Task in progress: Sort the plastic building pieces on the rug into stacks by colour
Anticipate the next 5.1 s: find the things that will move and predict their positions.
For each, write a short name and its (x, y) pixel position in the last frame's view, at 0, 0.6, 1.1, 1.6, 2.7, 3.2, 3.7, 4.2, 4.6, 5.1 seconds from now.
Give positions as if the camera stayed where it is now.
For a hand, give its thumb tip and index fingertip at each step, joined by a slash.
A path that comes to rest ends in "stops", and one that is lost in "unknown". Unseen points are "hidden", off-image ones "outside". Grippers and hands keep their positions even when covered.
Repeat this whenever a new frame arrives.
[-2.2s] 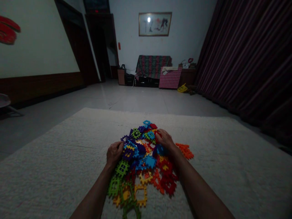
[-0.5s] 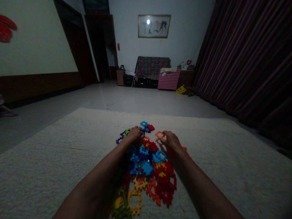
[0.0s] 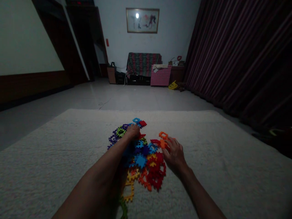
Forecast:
orange toothed frame piece: (142, 136) (150, 129) (162, 137) stops
left hand: (139, 134)/(139, 133) (149, 127)/(148, 127) (162, 147)/(159, 143) (148, 141)/(147, 142) (143, 153)/(141, 154) (135, 147)/(134, 150) (130, 143)/(130, 147) (126, 142)/(128, 144) (139, 152)/(137, 152) (131, 147)/(132, 147)
right hand: (165, 148)/(164, 140) (165, 150)/(164, 143) (166, 149)/(165, 144) (170, 149)/(168, 145) (165, 162)/(161, 161) stops

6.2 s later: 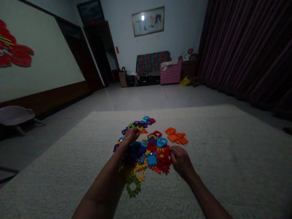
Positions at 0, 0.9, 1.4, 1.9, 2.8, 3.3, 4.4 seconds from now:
orange triangular piece: (156, 169) (156, 169) (156, 169) (156, 169) hidden hidden (153, 162)
solid light blue square piece: (152, 159) (152, 159) (152, 159) (151, 156) (144, 148) (143, 149) hidden
left hand: (139, 134)/(140, 136) (161, 153)/(165, 152) (144, 154)/(145, 143) (148, 156)/(150, 149) (141, 147)/(143, 144) (140, 147)/(143, 145) (142, 148)/(145, 145)
right hand: (173, 153)/(169, 152) (173, 153)/(169, 152) (173, 153)/(169, 151) (173, 156)/(167, 153) (147, 159)/(145, 159) (149, 157)/(146, 157) (155, 160)/(151, 156)

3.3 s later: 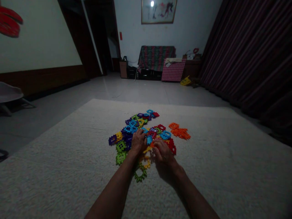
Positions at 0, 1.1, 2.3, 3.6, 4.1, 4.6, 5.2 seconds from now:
orange triangular piece: hidden (158, 153) (157, 141) hidden hidden hidden hidden
left hand: (145, 138)/(148, 136) (148, 139)/(150, 137) (151, 142)/(154, 137) (153, 140)/(154, 138) (143, 135)/(142, 130) (145, 129)/(146, 128) (145, 129)/(144, 126)
right hand: (156, 148)/(153, 148) (160, 151)/(157, 147) (164, 143)/(160, 143) (162, 147)/(160, 145) (164, 144)/(162, 143) (163, 144)/(161, 143) (162, 145)/(160, 142)

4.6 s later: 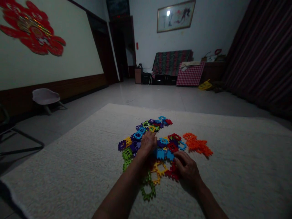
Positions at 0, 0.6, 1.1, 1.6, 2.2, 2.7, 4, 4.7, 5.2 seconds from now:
left hand: (156, 137)/(157, 136) (156, 137)/(155, 134) (161, 131)/(160, 131) (165, 131)/(165, 130) (171, 146)/(173, 142) (191, 185)/(190, 173) (189, 143)/(192, 140) (189, 139)/(191, 139) (197, 142)/(201, 139)
right hand: (175, 158)/(174, 156) (174, 159)/(172, 155) (174, 159)/(172, 155) (172, 160)/(170, 155) (188, 149)/(188, 136) (187, 146)/(187, 137) (190, 145)/(190, 138) (194, 151)/(197, 138) (204, 149)/(204, 136)

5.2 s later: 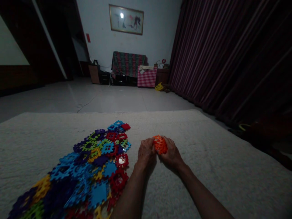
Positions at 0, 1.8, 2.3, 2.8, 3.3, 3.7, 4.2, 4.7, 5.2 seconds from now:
orange piece with round hole: hidden (157, 136) (157, 136) (157, 136) (157, 136) (157, 136) (155, 134) (168, 128) (168, 130)
left hand: (153, 145)/(157, 140) (158, 146)/(160, 141) (158, 148)/(159, 144) (158, 145)/(159, 147) (156, 150)/(161, 148) (151, 145)/(156, 141) (147, 143)/(150, 137) stops
right hand: (160, 150)/(159, 136) (169, 148)/(166, 136) (170, 147)/(165, 139) (173, 151)/(170, 141) (173, 147)/(168, 140) (167, 143)/(165, 144) (153, 139)/(155, 132) (166, 131)/(169, 127) (167, 133)/(168, 127)

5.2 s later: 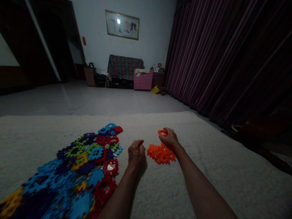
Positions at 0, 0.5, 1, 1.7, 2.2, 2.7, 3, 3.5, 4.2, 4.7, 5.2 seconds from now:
solid orange square piece: hidden hidden (154, 151) (150, 133) (150, 139) (149, 138) (150, 138) (164, 130) (162, 132) stops
right hand: (161, 135)/(163, 129) (161, 133)/(161, 128) (155, 151)/(154, 150) (152, 136)/(153, 134) (148, 143)/(151, 136) (153, 135)/(152, 138) (150, 142)/(151, 139) (162, 130)/(165, 128) (160, 130)/(161, 127) (160, 155)/(154, 145) (158, 151)/(154, 145)

